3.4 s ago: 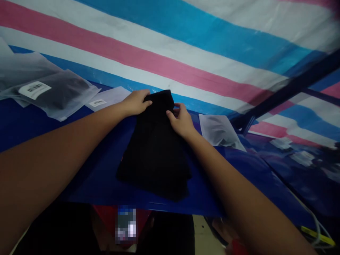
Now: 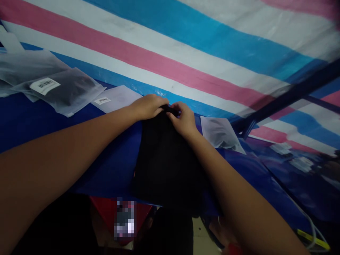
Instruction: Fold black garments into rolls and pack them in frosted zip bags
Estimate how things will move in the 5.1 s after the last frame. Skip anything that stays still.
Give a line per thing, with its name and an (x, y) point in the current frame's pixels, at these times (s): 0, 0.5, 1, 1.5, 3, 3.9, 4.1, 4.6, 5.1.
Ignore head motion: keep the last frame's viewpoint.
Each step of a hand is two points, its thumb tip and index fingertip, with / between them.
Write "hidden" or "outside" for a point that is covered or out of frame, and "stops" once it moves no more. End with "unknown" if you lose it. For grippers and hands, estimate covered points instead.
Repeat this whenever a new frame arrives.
black garment: (166, 159) (166, 160) (166, 160) (163, 156) (165, 153) (169, 156) (169, 156) (169, 148) (168, 149)
left hand: (162, 109)/(168, 107) (156, 113)/(163, 113) (159, 114)/(165, 109) (161, 115)/(167, 113) (159, 117)/(168, 115) (161, 122)/(160, 116) (159, 122)/(162, 115) (166, 120)/(164, 116) (170, 123)/(166, 120)
right hand: (169, 114)/(169, 110) (172, 118)/(167, 115) (167, 115)/(167, 110) (170, 118)/(167, 113) (169, 122)/(166, 115) (169, 123)/(169, 121) (167, 122)/(167, 115) (167, 124)/(168, 117) (168, 127)/(169, 119)

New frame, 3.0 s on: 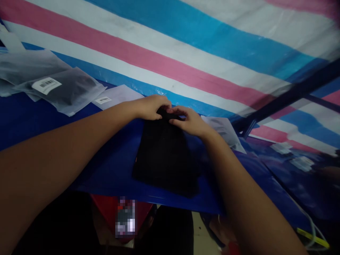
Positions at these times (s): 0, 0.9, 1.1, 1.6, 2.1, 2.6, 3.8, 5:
black garment: (165, 152) (170, 155) (169, 155) (169, 147) (169, 148) (170, 148) (167, 146) (165, 138)
left hand: (160, 117)/(168, 114) (161, 121)/(161, 115) (160, 121)/(162, 115) (167, 120)/(164, 115) (171, 122)/(166, 119) (168, 126)/(168, 119) (173, 121)/(169, 120) (172, 121)/(168, 118)
right hand: (170, 121)/(167, 115) (169, 122)/(169, 121) (168, 121)/(167, 115) (167, 124)/(169, 117) (168, 126)/(170, 119) (177, 119)/(172, 116) (170, 125)/(173, 119) (171, 128)/(174, 121)

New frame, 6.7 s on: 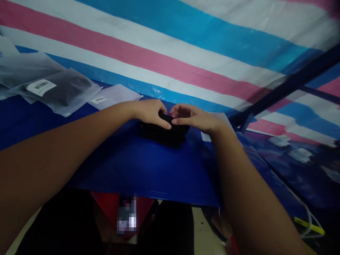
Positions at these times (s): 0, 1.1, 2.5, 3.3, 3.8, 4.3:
black garment: (164, 130) (165, 127) (162, 129) (161, 129) (161, 130) (148, 121)
left hand: (171, 129)/(164, 123) (162, 135)/(164, 126) (160, 137)/(159, 128) (155, 133)/(159, 126) (163, 136)/(161, 129) (163, 124)/(156, 125)
right hand: (173, 125)/(172, 118) (165, 129)/(170, 121) (163, 138)/(160, 124) (162, 136)/(160, 122) (163, 134)/(162, 125) (152, 128)/(153, 115)

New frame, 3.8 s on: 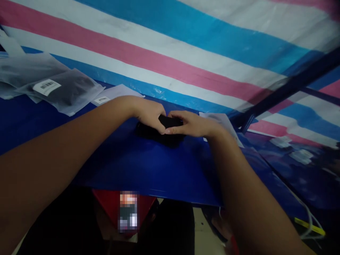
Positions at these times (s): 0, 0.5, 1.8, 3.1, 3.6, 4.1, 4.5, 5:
black garment: (162, 130) (150, 121) (165, 113) (178, 110) (175, 111) (175, 112) (175, 112) (171, 113)
frosted zip bag with barcode label: (117, 93) (117, 93) (117, 93) (123, 97) (133, 104) (145, 109) stops
left hand: (164, 135)/(163, 129) (164, 124)/(157, 125) (160, 126)/(162, 118) (154, 100)/(144, 94) (147, 109)/(138, 110) (158, 119)/(151, 114) (157, 119)/(150, 115) (156, 118)/(153, 119)
right hand: (164, 133)/(163, 124) (154, 128)/(154, 115) (165, 124)/(164, 106) (180, 93)/(171, 102) (175, 97)/(167, 105) (177, 96)/(174, 103) (177, 96)/(174, 103) (172, 95)/(166, 105)

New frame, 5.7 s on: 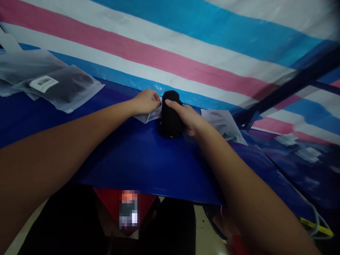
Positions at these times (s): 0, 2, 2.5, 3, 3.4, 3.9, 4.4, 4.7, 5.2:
black garment: (171, 114) (171, 106) (172, 101) (178, 90) (175, 96) (170, 102) (162, 102) (148, 100) (154, 94)
frosted zip bag with barcode label: (148, 112) (172, 104) (172, 100) (179, 95) (169, 98) (178, 106) (172, 105) (160, 100) (163, 88)
left hand: (159, 104)/(158, 104) (173, 121)/(174, 122) (175, 119)/(177, 120) (175, 108)/(185, 99) (178, 112)/(191, 107) (182, 124)/(179, 127) (176, 90)/(173, 92) (161, 90)/(154, 85) (148, 74)/(141, 76)
right hand: (164, 100)/(165, 108) (175, 93)/(176, 102) (175, 88)/(177, 99) (173, 93)/(178, 99) unknown

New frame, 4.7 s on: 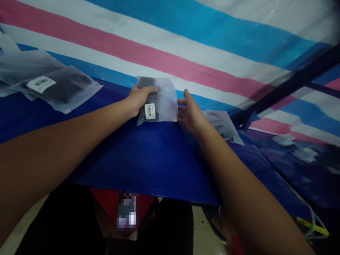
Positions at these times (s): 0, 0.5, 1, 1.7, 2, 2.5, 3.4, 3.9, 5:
black garment: (146, 100) (152, 94) (165, 101) (168, 109) (168, 109) (171, 106) (150, 109) (154, 117) (161, 122)
frosted zip bag with barcode label: (158, 100) (160, 88) (169, 96) (181, 103) (182, 105) (173, 101) (157, 103) (160, 115) (166, 118)
left hand: (159, 90)/(152, 86) (145, 74)/(139, 76) unknown
right hand: (176, 90)/(174, 104) (183, 90)/(183, 93) (199, 91)/(195, 90) (170, 97)/(165, 95) (172, 96)/(169, 97) (189, 94)/(185, 93) (179, 97)/(182, 104) (173, 111)/(178, 118) (171, 112)/(171, 118)

